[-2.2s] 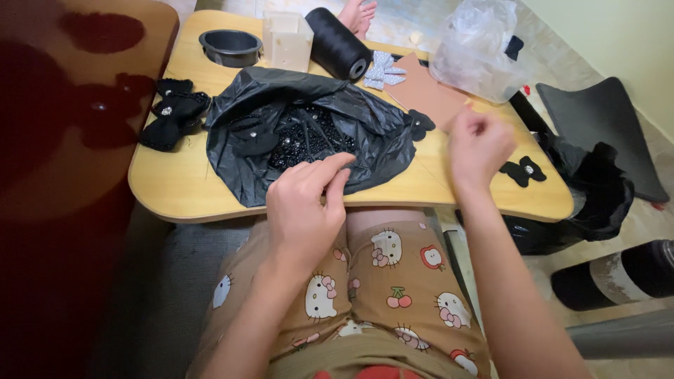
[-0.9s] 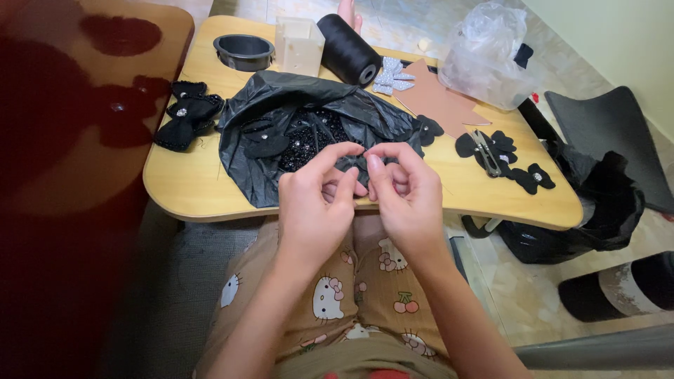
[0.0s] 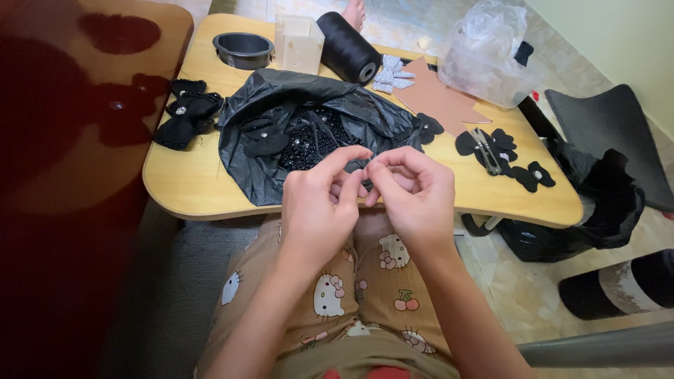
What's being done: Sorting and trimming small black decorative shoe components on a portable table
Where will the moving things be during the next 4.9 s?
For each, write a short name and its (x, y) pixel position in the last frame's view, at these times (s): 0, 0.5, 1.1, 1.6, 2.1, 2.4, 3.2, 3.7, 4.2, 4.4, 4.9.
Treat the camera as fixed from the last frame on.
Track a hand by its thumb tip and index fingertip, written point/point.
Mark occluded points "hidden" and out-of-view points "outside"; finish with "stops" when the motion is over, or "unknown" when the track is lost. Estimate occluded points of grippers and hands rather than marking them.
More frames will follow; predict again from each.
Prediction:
left hand: (355, 179)/(370, 161) (356, 180)/(373, 162) (355, 180)/(371, 164) (355, 179)/(370, 163) (358, 179)/(373, 166) (358, 177)/(374, 171) (363, 169)/(366, 168) (359, 168)/(360, 181) (352, 165)/(358, 175) stops

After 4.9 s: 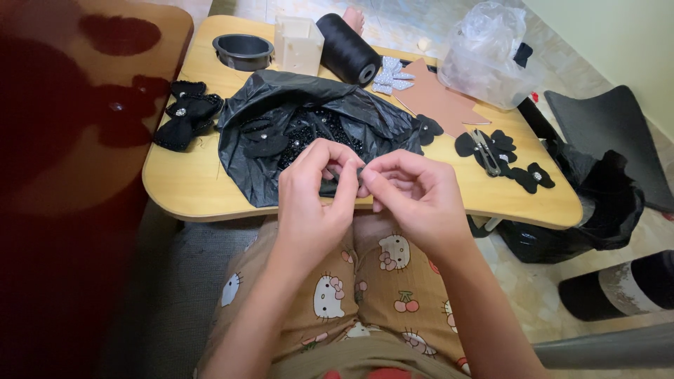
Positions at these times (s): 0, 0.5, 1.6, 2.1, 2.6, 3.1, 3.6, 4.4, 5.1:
red and white needle threader: hidden (378, 180) (510, 175) (507, 172) (504, 171) (502, 171) (487, 163) (411, 146) (394, 161)
length of black thread: hidden hidden hidden hidden hidden hidden (455, 82) (380, 143) (386, 153)
left hand: (351, 164)/(355, 176) (350, 159)/(360, 165) (441, 178)/(443, 169) (456, 160)/(453, 153) (450, 176)/(449, 172) (454, 171)/(458, 164) (472, 85)/(473, 65) (367, 148)/(345, 137) (372, 155)/(352, 132)
right hand: (369, 175)/(363, 171) (386, 183)/(379, 176) (518, 180)/(510, 175) (515, 177)/(508, 174) (512, 178)/(507, 173) (510, 178)/(504, 173) (496, 171)/(490, 166) (418, 157)/(414, 149) (396, 173)/(398, 159)

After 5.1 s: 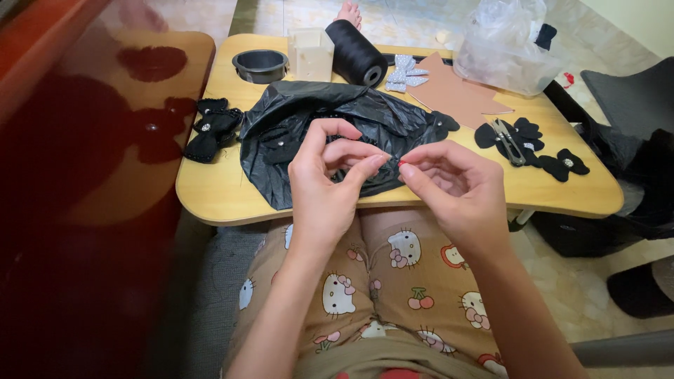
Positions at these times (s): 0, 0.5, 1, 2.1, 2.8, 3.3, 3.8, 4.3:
red and white needle threader: (402, 164) (403, 165) (402, 168) (399, 173) (394, 179) (414, 165) (407, 165) hidden
length of black thread: (392, 157) (394, 158) (395, 159) (394, 163) (389, 168) (399, 171) (406, 174) (388, 163)
left hand: (379, 160)/(357, 140) (380, 161)/(360, 141) (382, 161)/(363, 141) (384, 167)/(368, 136) (379, 167)/(365, 130) (369, 170)/(360, 136) (402, 185)/(406, 171) (369, 157)/(373, 162)
right hand: (406, 176)/(407, 163) (412, 172)/(404, 166) (413, 172)/(403, 171) (408, 178)/(401, 175) (403, 186)/(394, 182) (423, 168)/(413, 168) (415, 166)/(407, 161) (414, 170)/(409, 163)

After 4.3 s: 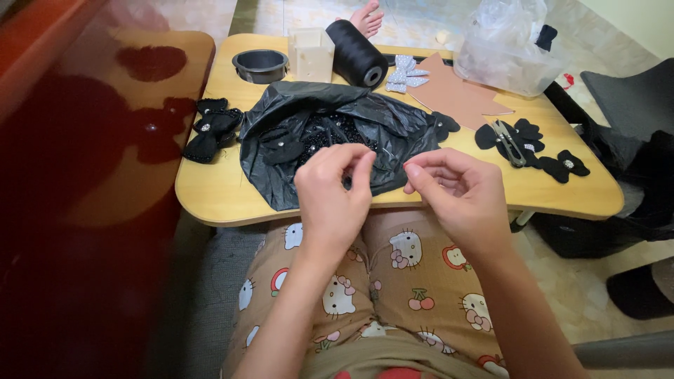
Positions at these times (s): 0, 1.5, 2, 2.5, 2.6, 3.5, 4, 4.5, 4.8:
length of black thread: (388, 161) (403, 133) (370, 111) (387, 136) (386, 147) (430, 180) (434, 130) (412, 122) (410, 119)
left hand: (369, 155)/(372, 160) (390, 138)/(396, 135) (329, 97)/(324, 86) (382, 146)/(394, 152) (384, 156)/(389, 157) (398, 223)/(405, 226) (340, 154)/(351, 155) (314, 121)/(323, 117) (309, 117)/(319, 114)
right hand: (413, 168)/(409, 161) (436, 119)/(434, 79) (412, 129)/(409, 124) (390, 136)/(384, 138) (390, 148)/(381, 164) (461, 127)/(452, 135) (512, 120)/(504, 124) (505, 119)/(492, 128) (513, 117)/(494, 122)

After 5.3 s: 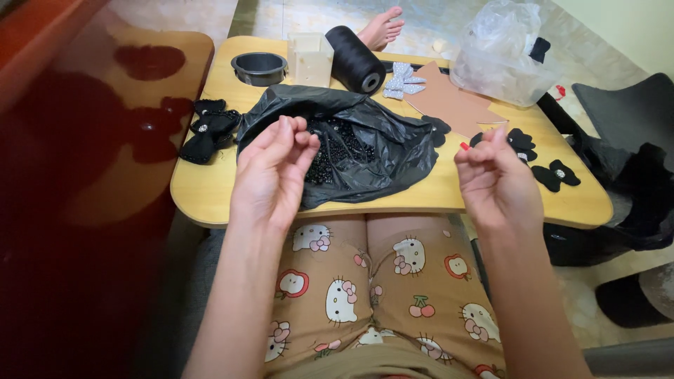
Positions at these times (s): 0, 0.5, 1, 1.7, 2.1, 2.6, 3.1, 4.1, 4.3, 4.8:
length of black thread: (395, 125) (397, 126) (400, 128) (454, 179) (488, 212) (486, 172) (490, 175) (475, 183) (470, 183) (468, 186)
left hand: (281, 120)/(294, 120) (277, 123)/(283, 124) (266, 130)/(277, 131) (252, 149)/(245, 119) (473, 228)/(474, 249) (466, 178)/(482, 183) (462, 161)/(467, 160) (390, 118)/(395, 106) (357, 110)/(366, 107) (358, 118)/(365, 111)
right hand: (504, 128)/(492, 135) (516, 125)/(498, 134) (516, 129)/(514, 131) (530, 127)/(517, 138) (526, 122)/(513, 136) (542, 127)/(519, 141) (541, 145)/(522, 157) (525, 162)/(514, 174) (533, 166)/(524, 177) (540, 173)/(531, 180)

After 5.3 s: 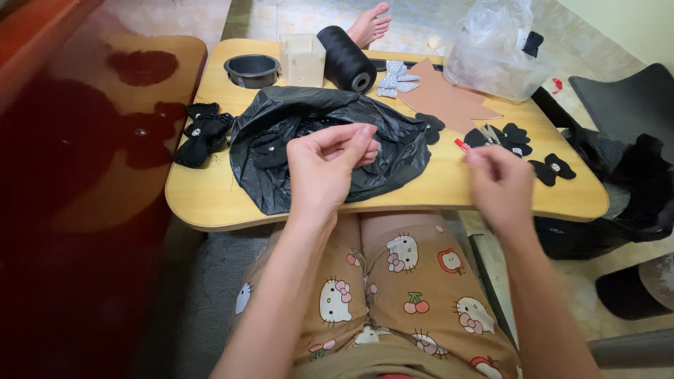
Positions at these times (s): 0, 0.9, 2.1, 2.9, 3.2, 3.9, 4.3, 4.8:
metal thread snips: (492, 137) (499, 132) (575, 150) (585, 148) (569, 154) (572, 154) (541, 168) (537, 171)
length of black thread: (444, 176) (451, 177) (437, 192) stops
left hand: (368, 131)/(366, 125) (442, 163)/(441, 163) (442, 169)/(440, 169) (440, 168)/(437, 169) (439, 167)/(437, 169) (440, 169)/(439, 169) (439, 169)/(438, 166) (440, 173)/(441, 164)
right hand: (471, 158)/(464, 160) (485, 143)/(497, 146) (454, 153)/(457, 187) (461, 139)/(458, 181) (455, 147)/(457, 186) (472, 148)/(461, 173) (470, 160)/(463, 184) (452, 156)/(455, 184)

